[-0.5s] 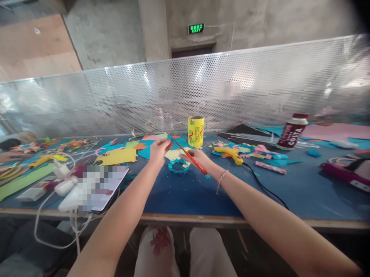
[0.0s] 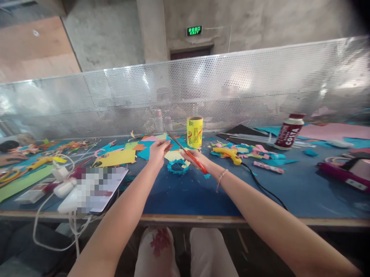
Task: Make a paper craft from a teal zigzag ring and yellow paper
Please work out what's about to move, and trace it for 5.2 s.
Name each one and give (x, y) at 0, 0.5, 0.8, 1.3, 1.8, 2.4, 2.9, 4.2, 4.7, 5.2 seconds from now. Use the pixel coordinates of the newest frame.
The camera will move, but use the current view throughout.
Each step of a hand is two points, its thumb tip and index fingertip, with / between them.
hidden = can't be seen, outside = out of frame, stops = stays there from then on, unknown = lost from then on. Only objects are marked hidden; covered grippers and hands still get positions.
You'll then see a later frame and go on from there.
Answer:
scissors with red and yellow handles: (188, 154) (188, 155) (188, 156) (191, 155) (196, 163) (197, 166) stops
small teal paper piece: (171, 142) (171, 143) (172, 143) (173, 142) (177, 146) (181, 148) (182, 149) (181, 148) stops
left hand: (172, 141)/(169, 141) (172, 141)/(169, 141) (172, 141)/(169, 141) (171, 141)/(169, 141) (178, 150)/(176, 144) (181, 149)/(178, 147) (182, 149)/(180, 149) (182, 146)/(180, 147) (183, 150)/(182, 146) (185, 151)/(182, 145)
right hand: (180, 153)/(187, 160) (178, 155)/(187, 162) (177, 156)/(190, 161) (182, 153)/(190, 157) (195, 153)/(196, 156) (186, 149)/(182, 147) stops

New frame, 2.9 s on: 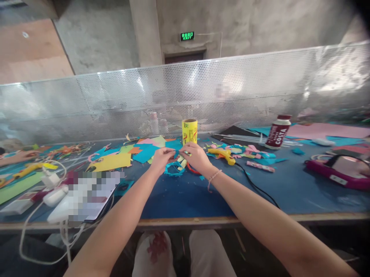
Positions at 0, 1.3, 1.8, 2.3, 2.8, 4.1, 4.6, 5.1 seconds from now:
right hand: (181, 152)/(178, 153) (180, 152)/(177, 153) (180, 152)/(179, 152) (181, 150)/(180, 151) (181, 150)/(180, 151) (183, 149)/(177, 145) stops

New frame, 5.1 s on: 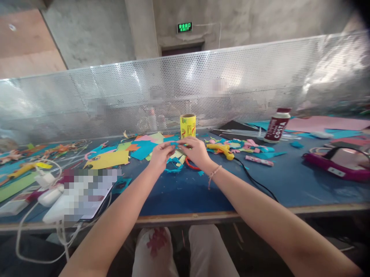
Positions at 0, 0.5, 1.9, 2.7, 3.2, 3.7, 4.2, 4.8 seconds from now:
right hand: (180, 145)/(175, 144) (179, 148)/(177, 147) (180, 143)/(182, 147) (177, 146)/(178, 152) stops

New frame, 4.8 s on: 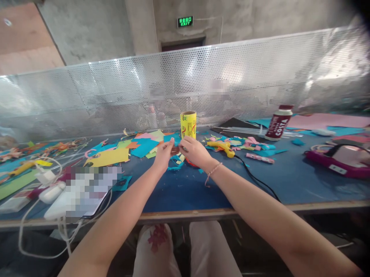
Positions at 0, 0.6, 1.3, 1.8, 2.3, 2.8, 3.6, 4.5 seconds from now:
left hand: (175, 139)/(176, 147) (179, 151)/(178, 145) (181, 150)/(178, 145) (179, 149)/(177, 144) (176, 146)/(175, 141) (176, 142)/(174, 138) (182, 148)/(179, 143) (181, 148)/(180, 144)
right hand: (180, 147)/(181, 150) (180, 145)/(176, 145) (180, 148)/(179, 150) (180, 150)/(176, 149) (181, 150)/(174, 151) (180, 140)/(181, 143) (182, 153)/(188, 154) (180, 152)/(178, 155)

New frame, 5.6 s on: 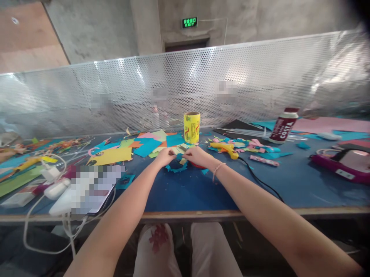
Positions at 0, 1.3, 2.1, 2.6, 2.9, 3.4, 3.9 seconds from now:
teal zigzag paper ring: (177, 164) (179, 157) (178, 158) (179, 159) (178, 159) (177, 153) (178, 154)
left hand: (176, 157)/(174, 156) (177, 143)/(176, 145) (178, 144)/(177, 145) (179, 145)/(179, 145) (180, 144)/(179, 147) (174, 138)/(172, 141) (174, 138)/(172, 141)
right hand: (183, 156)/(191, 161) (186, 150)/(180, 147) (180, 147)/(181, 147) (181, 146)/(185, 144) (181, 145)/(184, 145) (182, 145)/(181, 142) (182, 144)/(182, 142)

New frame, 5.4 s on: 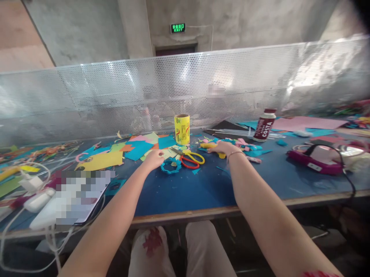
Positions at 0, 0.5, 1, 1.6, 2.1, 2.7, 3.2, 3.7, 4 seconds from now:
yellow hot glue gun: (212, 146) (209, 146) (188, 139) (185, 138) (175, 146) (175, 146) (177, 144) (199, 129) (181, 141)
left hand: (166, 159)/(166, 157) (170, 162)/(170, 161) (163, 157)/(160, 158) (163, 158)/(161, 160) (163, 163)/(160, 164) stops
right hand: (208, 151)/(214, 148) (208, 149)/(211, 148) (189, 144)/(193, 140) (188, 145)/(193, 140) (179, 150)/(182, 145) (180, 150)/(182, 147) (184, 149)/(184, 144) (202, 137)/(205, 131) (187, 145)/(188, 140)

